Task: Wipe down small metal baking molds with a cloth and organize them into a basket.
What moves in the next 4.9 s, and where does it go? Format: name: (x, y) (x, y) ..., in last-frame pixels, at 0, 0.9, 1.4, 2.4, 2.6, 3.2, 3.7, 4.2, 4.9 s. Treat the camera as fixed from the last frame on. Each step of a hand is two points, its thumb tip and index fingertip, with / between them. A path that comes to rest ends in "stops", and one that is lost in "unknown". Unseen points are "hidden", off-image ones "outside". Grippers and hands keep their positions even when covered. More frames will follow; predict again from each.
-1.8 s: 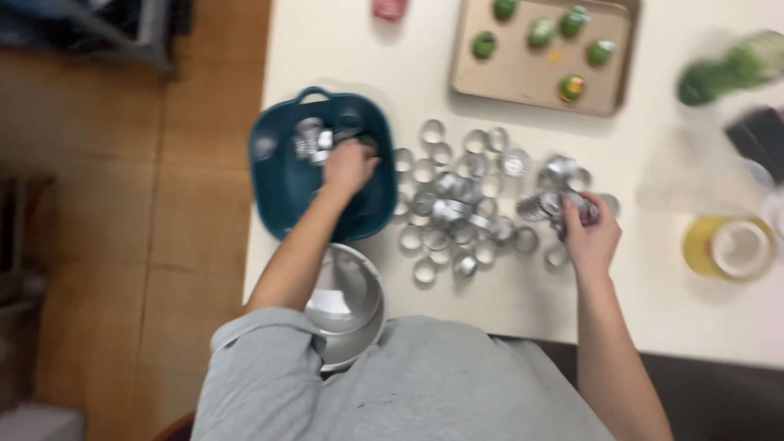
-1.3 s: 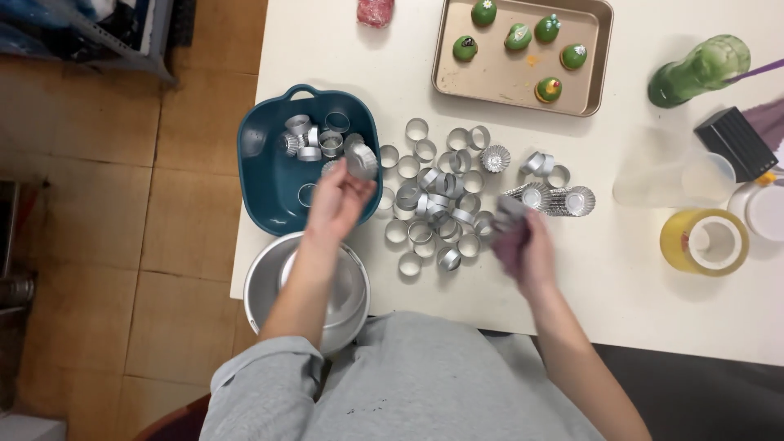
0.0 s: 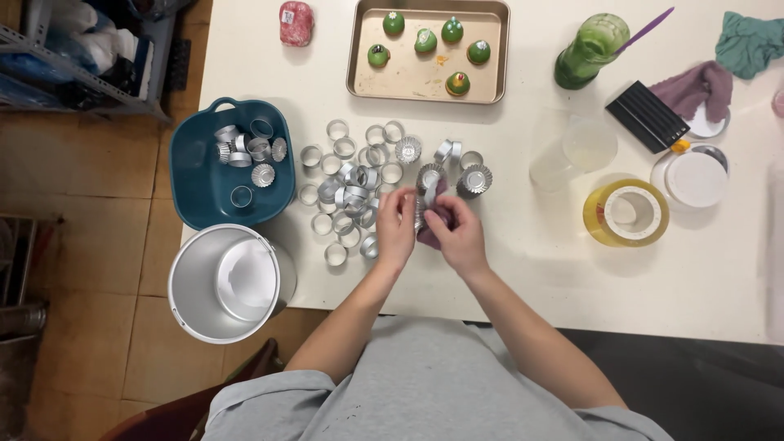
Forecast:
purple cloth: (434, 220) (423, 216) (487, 262) (489, 199) (487, 184) (481, 201) (487, 204) (500, 237) (375, 276)
fluted metal tart mold: (418, 212) (430, 193) (436, 184) hidden hidden hidden hidden (427, 218) (427, 218)
left hand: (411, 198)/(416, 192) (429, 229)/(421, 215) (430, 184)/(419, 167) (467, 206)/(479, 171) (466, 204)/(477, 170) (466, 207)/(471, 172) (477, 206)/(475, 162) (492, 269)/(493, 244) (339, 278)/(306, 251)
right hand: (429, 214)/(430, 204) (438, 224)/(434, 202) (500, 243)/(496, 233) (506, 172)/(504, 168) (473, 202)/(474, 185) (481, 200)/(477, 192) (487, 192)/(483, 185) (514, 239)/(522, 229) (399, 267)/(389, 254)

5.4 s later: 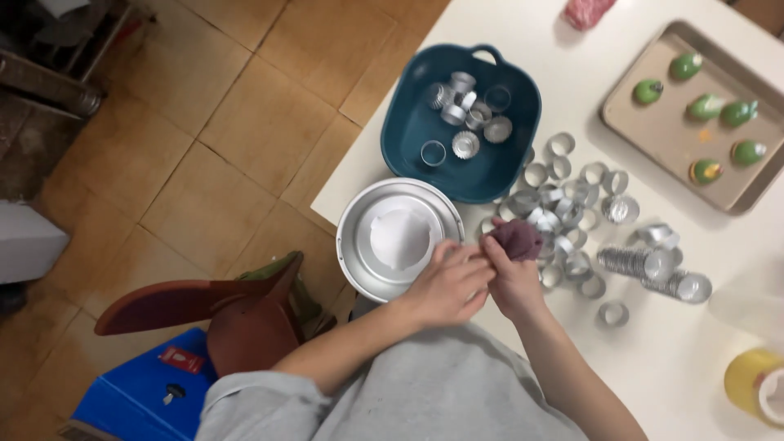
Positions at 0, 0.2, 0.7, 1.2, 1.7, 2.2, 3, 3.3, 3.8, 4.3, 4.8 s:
purple cloth: (517, 239) (457, 240) (376, 277) (348, 268) (322, 267) (289, 266) (236, 265) (252, 262) (267, 243) (435, 216) (515, 320)
left hand: (482, 295)/(493, 276) (404, 284)/(419, 248) (370, 304)/(358, 274) (336, 257)/(350, 274) (278, 286)/(260, 256) (213, 245)/(211, 240) (269, 280)/(251, 281) (287, 280)/(272, 277) (262, 274)/(253, 267) (415, 223)/(414, 202) (498, 321)/(519, 313)
right hand: (491, 245)/(496, 225) (438, 254)/(446, 239) (374, 310)/(379, 292) (345, 283)/(337, 262) (305, 283)/(308, 271) (242, 238)/(240, 233) (228, 251)/(232, 246) (244, 252)/(241, 250) (275, 260)/(273, 242) (456, 196)/(432, 206) (524, 323)/(521, 301)

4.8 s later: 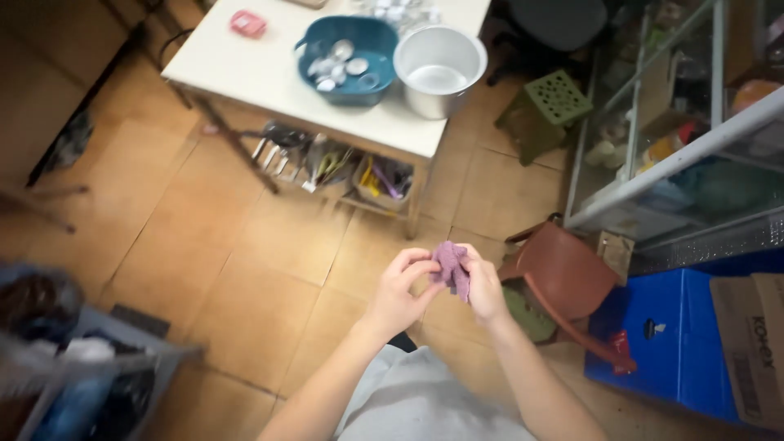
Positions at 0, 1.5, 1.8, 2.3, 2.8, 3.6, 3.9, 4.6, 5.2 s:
purple cloth: (452, 267) (585, 101) (534, 91) (425, 91) (433, 92) (477, 99) (456, 115) (465, 121) (499, 123)
fluted metal tart mold: (356, 66) hidden hidden hidden (427, 29) (426, 46) (425, 45) (446, 68) (463, 23)
left hand: (442, 284)/(436, 266) (348, 159)/(340, 160) (334, 141)/(331, 139) (398, 99)/(390, 97) (417, 104)/(411, 93) (427, 108)/(423, 102) (435, 103)/(428, 99) (446, 121)/(449, 123) (463, 75)/(457, 89)
right hand: (464, 258)/(445, 253) (601, 73)/(593, 75) (541, 64)/(532, 68) (428, 76)/(420, 75) (438, 93)/(433, 88) (451, 90)/(449, 93) (451, 95)/(438, 98) (455, 101)/(440, 107) (498, 104)/(488, 115)

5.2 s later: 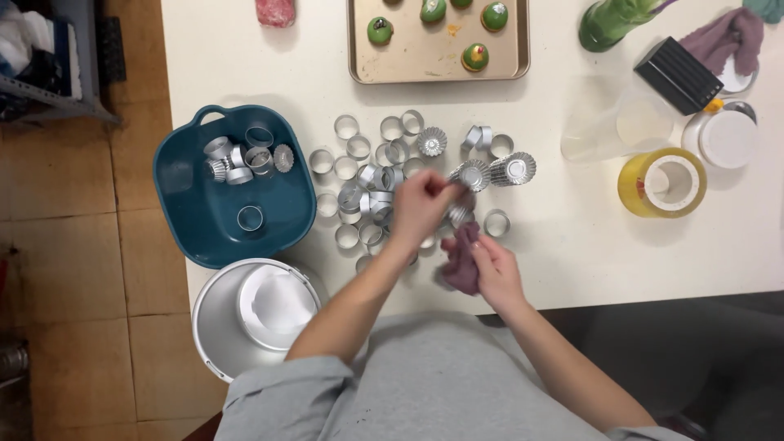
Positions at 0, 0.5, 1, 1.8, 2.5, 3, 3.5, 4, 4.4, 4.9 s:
purple cloth: (462, 260) (494, 261) (456, 251) (425, 227) (417, 240) (461, 226) (435, 219) (439, 220) (454, 222) (461, 227)
fluted metal tart mold: (459, 200) (449, 177) stops
small metal ring mold: (239, 175) (239, 175) (232, 165) (378, 207) (381, 216) (369, 196) (392, 179) (390, 205) hidden hidden
left hand: (462, 186)/(446, 193) (478, 144)/(459, 124) (262, 163)/(247, 156) (396, 213)/(404, 213) (404, 228)/(411, 231) (403, 190)/(400, 187) (415, 192)/(414, 189) (413, 224)/(410, 219) (263, 145)/(247, 137) (239, 154)/(232, 149)
right hand: (478, 240)/(462, 236) (502, 235)/(483, 229) (462, 223)/(449, 224) (414, 203)/(406, 207) (406, 221)/(398, 215) (453, 206)/(448, 197) (463, 189)/(443, 183) (431, 172)/(420, 180) (453, 221)/(460, 182) (461, 230)/(458, 224)

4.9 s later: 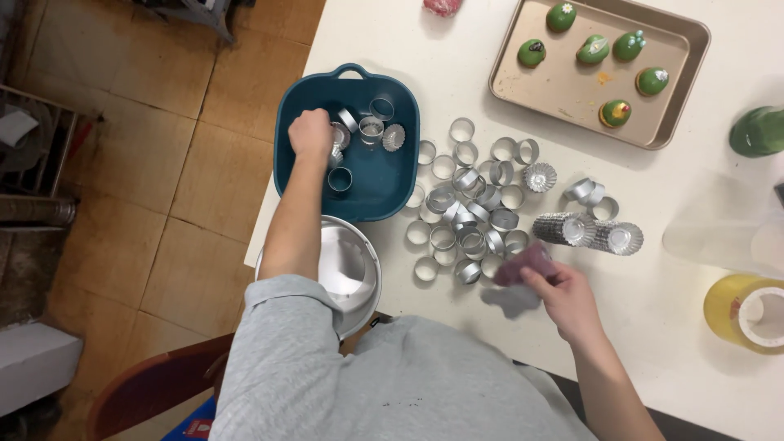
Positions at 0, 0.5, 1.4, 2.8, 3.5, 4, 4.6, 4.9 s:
purple cloth: (521, 273) (519, 248) (445, 212) (525, 275) (524, 279) (518, 268) (483, 245) (494, 231)
fluted metal tart mold: (334, 157) (334, 157) hidden (552, 220) (568, 217) stops
small metal ring mold: (339, 179) (339, 179) (339, 179) (339, 179) (339, 179) (362, 148) (497, 207) (499, 206)
left hand: (329, 133)/(324, 126) (336, 127)/(325, 125) (430, 192)/(443, 191) (538, 211)/(517, 219) (347, 152)/(338, 146) (347, 150)/(340, 144) (480, 207)/(477, 223) (477, 204)/(479, 209)
right hand: (521, 276)/(517, 269) (538, 243)/(528, 239) (446, 235)/(445, 218) (528, 267)/(519, 266) (551, 269)/(531, 273) (556, 259)/(535, 248) (504, 216)/(492, 213) (513, 210)/(496, 205)

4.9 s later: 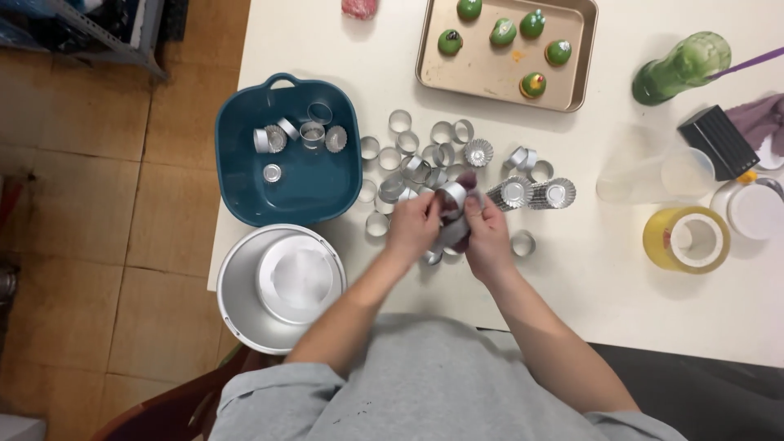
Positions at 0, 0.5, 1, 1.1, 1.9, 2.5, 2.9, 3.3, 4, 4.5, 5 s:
purple cloth: (459, 220) (452, 237) (456, 235) (455, 240) (488, 255) (452, 235) (460, 237) (458, 240) (486, 264) (448, 222) (458, 240)
small metal ring mold: (451, 197) (453, 200) (457, 196) (452, 213) hidden hidden hidden hidden hidden hidden hidden
small metal ring mold: (312, 134) (312, 134) (312, 134) (312, 134) (379, 178) (429, 211) (459, 207) (451, 231) hidden hidden hidden
small metal ring mold: (288, 127) (288, 127) (288, 127) (288, 127) (288, 127) (288, 127) (288, 127) (288, 127) (286, 137) (424, 199) (449, 224)
left hand: (438, 198)/(441, 201) (438, 191)/(443, 180) (450, 195)/(457, 191) (447, 207)/(459, 187) (314, 138)/(315, 136) (433, 220)/(432, 207) (447, 216)/(452, 205) (448, 224)/(448, 219) (318, 133)/(306, 132) (436, 220)/(432, 214) (446, 229)/(455, 223)
right hand: (473, 197)/(456, 195) (461, 208)/(448, 207) (476, 194)/(459, 197) (462, 205)/(456, 212) (493, 235)/(485, 234) (469, 215)/(457, 217) (476, 206)/(464, 213) (462, 219)/(456, 228) (497, 239)/(496, 229) (475, 216)/(466, 210) (467, 221)/(466, 210)

